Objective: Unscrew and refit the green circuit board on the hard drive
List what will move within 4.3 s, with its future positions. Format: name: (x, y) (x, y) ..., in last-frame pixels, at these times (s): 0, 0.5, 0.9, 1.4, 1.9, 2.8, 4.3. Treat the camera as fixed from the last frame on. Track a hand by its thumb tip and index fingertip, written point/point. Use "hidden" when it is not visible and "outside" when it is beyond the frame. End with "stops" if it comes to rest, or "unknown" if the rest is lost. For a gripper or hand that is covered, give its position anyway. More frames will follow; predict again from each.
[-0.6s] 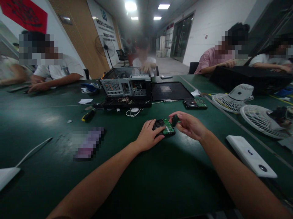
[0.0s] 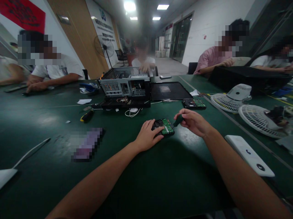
right hand: (181, 115)/(179, 115) (179, 119)/(176, 120) (175, 118)/(172, 119) (180, 115)/(177, 114) (181, 116)/(177, 116) (177, 116)/(175, 117) (177, 115)/(172, 114)

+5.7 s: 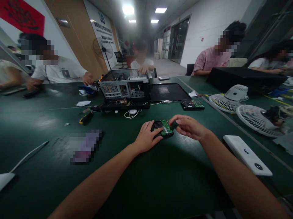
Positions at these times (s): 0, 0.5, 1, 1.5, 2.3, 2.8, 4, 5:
right hand: (176, 121)/(172, 122) (180, 118)/(177, 116) (180, 124)/(175, 123) (177, 120)/(174, 121) (180, 118)/(178, 118) (177, 119)/(172, 119) (180, 120)/(176, 118) (178, 115)/(173, 118)

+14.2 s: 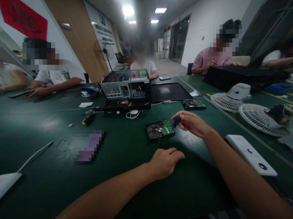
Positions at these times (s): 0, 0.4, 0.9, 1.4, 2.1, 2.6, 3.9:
left hand: (178, 158)/(185, 157) (184, 161)/(182, 160) (181, 157)/(184, 155) (179, 156)/(183, 156) (179, 154)/(177, 145) (179, 154)/(176, 145) unknown

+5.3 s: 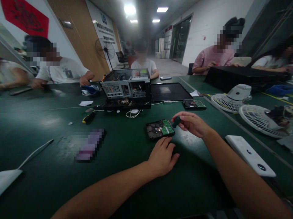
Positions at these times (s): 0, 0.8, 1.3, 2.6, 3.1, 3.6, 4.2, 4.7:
dark green-handled screwdriver: (176, 122) (177, 120) (196, 111) (189, 119) (171, 131) (171, 132) (178, 121) (179, 122)
black hard drive: (160, 129) (162, 129) (162, 129) (162, 129) (164, 132) (164, 133) (166, 132) (167, 132)
green circuit board: (167, 127) (167, 127) (167, 127) (167, 127) hidden hidden (171, 131) (173, 134)
left hand: (178, 154)/(176, 146) (164, 136)/(163, 126) (163, 136)/(156, 123) (164, 136)/(157, 124) (168, 142)/(162, 125) (168, 142)/(162, 125) (168, 144)/(162, 125) (166, 142)/(159, 123)
right hand: (180, 117)/(174, 117) (176, 119)/(176, 116) (195, 103)/(197, 102) (186, 120)/(188, 120) (168, 134)/(167, 134) (168, 135)/(166, 135) (175, 121)/(173, 120) (175, 122)/(175, 122)

